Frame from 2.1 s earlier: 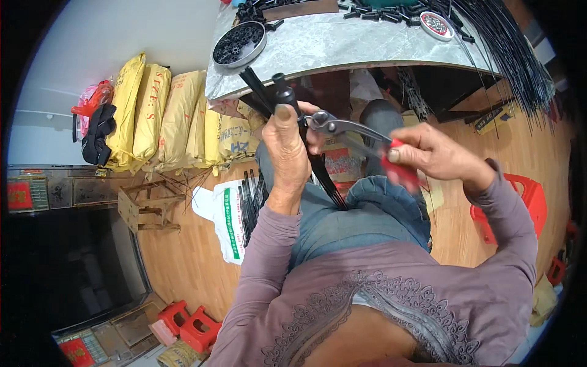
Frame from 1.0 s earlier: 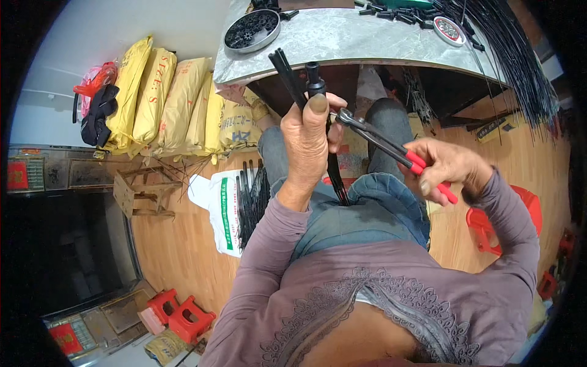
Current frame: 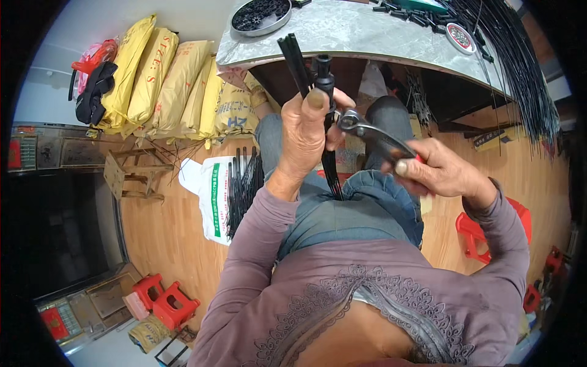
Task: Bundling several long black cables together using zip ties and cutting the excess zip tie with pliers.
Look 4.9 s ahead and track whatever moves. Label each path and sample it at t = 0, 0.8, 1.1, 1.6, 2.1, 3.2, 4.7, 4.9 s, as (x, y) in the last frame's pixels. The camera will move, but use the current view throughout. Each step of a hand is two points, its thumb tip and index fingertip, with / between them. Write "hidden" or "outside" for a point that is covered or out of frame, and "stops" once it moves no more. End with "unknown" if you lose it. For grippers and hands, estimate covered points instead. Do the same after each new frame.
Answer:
red-handled pincers: (387, 147) (383, 149) (381, 154) (459, 31) (453, 23) (303, 70) (317, 75) (319, 76)
bundle of long black rods: (328, 154) (332, 148) (334, 147) (338, 130) (346, 114) (301, 136) (308, 139) (309, 140)
left hand: (316, 88)/(349, 109) (317, 79)/(357, 112) (319, 78)/(358, 113) (309, 63)/(344, 87) (323, 55)/(352, 80) (274, 87)/(303, 83) (286, 82)/(314, 81) (286, 81)/(314, 81)
right hand: (398, 167)/(395, 166) (392, 165)/(377, 174) (378, 162)/(388, 194) (456, 41)/(459, 40) (456, 31)/(460, 30) (307, 77)/(308, 94) (317, 80)/(316, 93) (318, 80)/(317, 92)

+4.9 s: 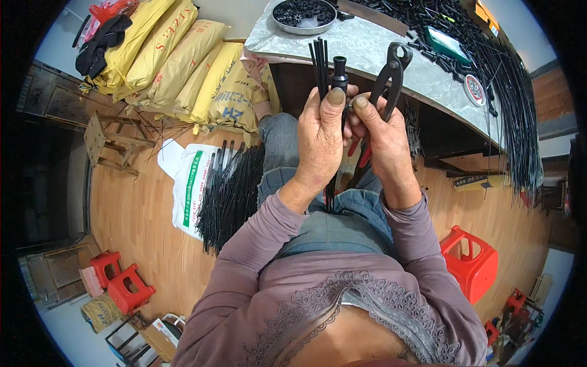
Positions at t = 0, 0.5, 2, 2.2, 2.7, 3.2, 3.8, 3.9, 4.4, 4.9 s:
red-handled pincers: (383, 98) (387, 101) (400, 160) (410, 156) (399, 143) (417, 67) (430, 73) stops
bundle of long black rods: (336, 151) (337, 150) (342, 150) (346, 153) (350, 150) (339, 80) (355, 79) (376, 114) (387, 121) (356, 152)
left hand: (334, 90)/(352, 97) (336, 84)/(356, 100) (331, 74)/(362, 113) (340, 75)/(370, 117) (347, 75)/(370, 106) outside/(320, 11) outside/(238, 8) (256, 38)/(280, 58) (421, 128)/(413, 110) (367, 121)/(369, 114)
right hand: (359, 98)/(352, 108) (365, 100)/(353, 100) (387, 164)/(378, 165) (399, 164)/(391, 166) (383, 151)/(388, 144) (404, 68)/(420, 67) (384, 147)/(361, 121) (433, 135)/(409, 112) (348, 141)/(358, 139) (359, 131)/(363, 126)

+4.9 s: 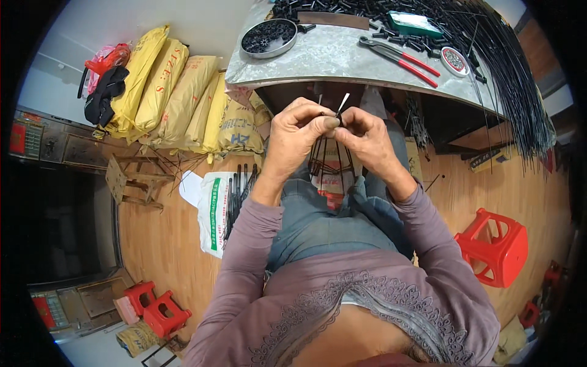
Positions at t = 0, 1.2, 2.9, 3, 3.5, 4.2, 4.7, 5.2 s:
bundle of long black rods: (332, 154) (324, 136) (324, 134) (323, 133) (325, 131) (325, 130) (328, 135) (325, 139)
left hand: (333, 124)/(336, 116) (292, 62)/(292, 63) (305, 77)/(313, 77) (305, 76)/(313, 77) (310, 75)/(313, 77) (316, 85)/(316, 76) (309, 84)/(326, 80) (321, 87)/(314, 81)
right hand: (332, 135)/(338, 129) (329, 122)/(328, 120) (317, 115)/(314, 112) (317, 114)/(315, 113) (316, 112)/(317, 115) (321, 103)/(320, 108) (318, 112)/(328, 123) (314, 109)/(325, 118)

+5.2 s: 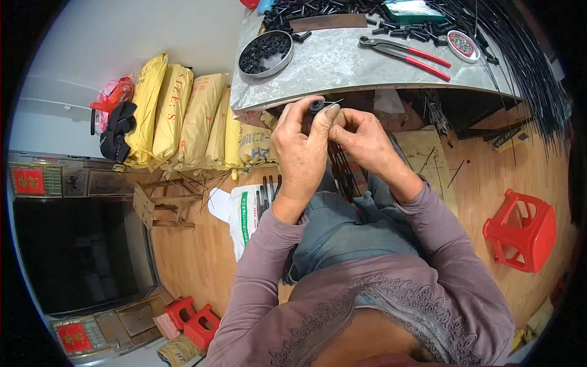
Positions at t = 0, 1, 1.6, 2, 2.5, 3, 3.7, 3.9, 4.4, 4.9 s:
red-handled pincers: (405, 54) (405, 54) (405, 54) (405, 54) (402, 50) (381, 106) (367, 169) (370, 142) (355, 168) (360, 173)
bundle of long black rods: (338, 161) (328, 167) (318, 179) (321, 180) (322, 183) (321, 187) (319, 194) (317, 193) (309, 197) (313, 197)
black plastic hub cap: (316, 107) (299, 128) (292, 137) (298, 136) (309, 139) hidden hidden hidden hidden hidden
left hand: (324, 108)/(317, 100) (313, 133)/(322, 132) (260, 126)/(303, 138) (266, 124)/(307, 144) (281, 128)/(325, 134) (285, 113)/(329, 130) (287, 119)/(327, 136) (283, 121)/(326, 137) (275, 131)/(322, 139) (281, 136)/(326, 141)
right hand: (323, 130)/(336, 136) (326, 144)/(333, 151) (315, 128)/(318, 127) (316, 123)/(320, 129) (406, 59)/(416, 54) (395, 116)/(402, 101) (386, 202)/(381, 187) (386, 153)/(379, 141) (371, 177)/(369, 172) (364, 187)/(366, 186)

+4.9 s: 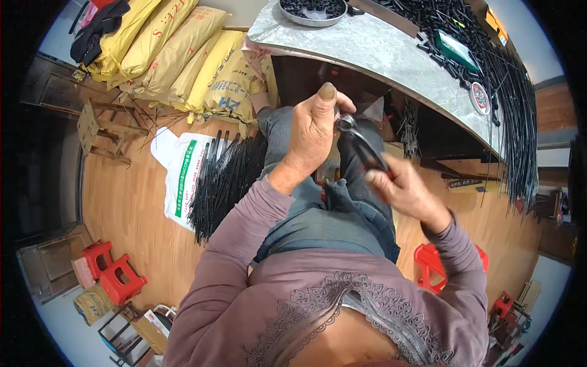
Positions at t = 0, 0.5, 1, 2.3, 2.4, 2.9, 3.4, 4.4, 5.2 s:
red-handled pincers: (370, 158) (368, 171) (359, 180) (487, 89) (490, 87) (400, 95) (376, 88) (369, 92) (489, 95)
bundle of long black rods: (321, 165) (323, 168) (326, 163) (345, 139) (347, 142) (347, 153) (330, 149) (328, 156) (354, 126)
black plastic hub cap: hidden hidden hidden (342, 90) (345, 91) (347, 101) (329, 99) hidden (332, 74)
left hand: (325, 85)/(351, 114) (328, 86)/(351, 129) (330, 89)/(350, 133) (332, 61)/(356, 98) (336, 61)/(360, 97) (331, 75)/(357, 89) (314, 76)/(344, 87) (314, 86)/(345, 87) (309, 43)/(348, 71)
right hand: (370, 173)/(369, 173) (370, 183)/(348, 182) (358, 180)/(354, 214) (483, 88)/(486, 86) (487, 88)/(489, 86) (365, 100)/(355, 102) (350, 94)/(342, 101) (347, 92)/(339, 97) (483, 98)/(486, 98)

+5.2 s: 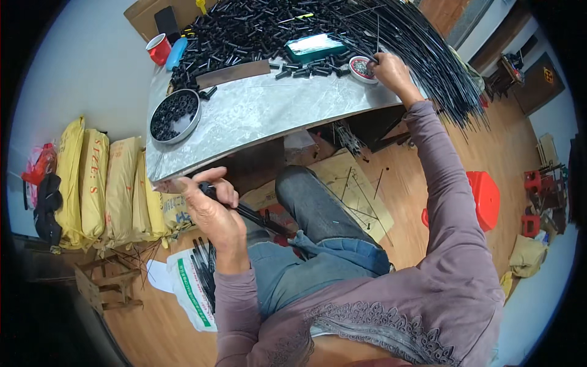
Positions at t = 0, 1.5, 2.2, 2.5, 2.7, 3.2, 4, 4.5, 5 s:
red-handled pincers: (371, 59) (262, 166) (246, 183) (247, 182) (246, 182) (245, 185) (247, 186) (245, 190) (251, 211)
bundle of long black rods: (250, 215) (260, 241) (257, 251) (258, 251) (258, 252) (258, 254) (259, 255) (259, 257) (248, 261)
left hand: (172, 183)/(219, 173) (211, 203)/(235, 173) (209, 211)/(232, 183) (211, 210)/(234, 183) (211, 211)/(234, 183) (210, 212)/(235, 185) (210, 213)/(232, 187) (210, 216)/(235, 190) (196, 223)/(225, 197)
right hand: (369, 65)/(373, 62) (255, 164)/(261, 177) (232, 194)/(231, 201) (233, 194)/(234, 203) (231, 194)/(236, 205) (232, 194)/(235, 206) (229, 199)/(239, 210) (229, 205)/(236, 211) (234, 220)/(232, 215)

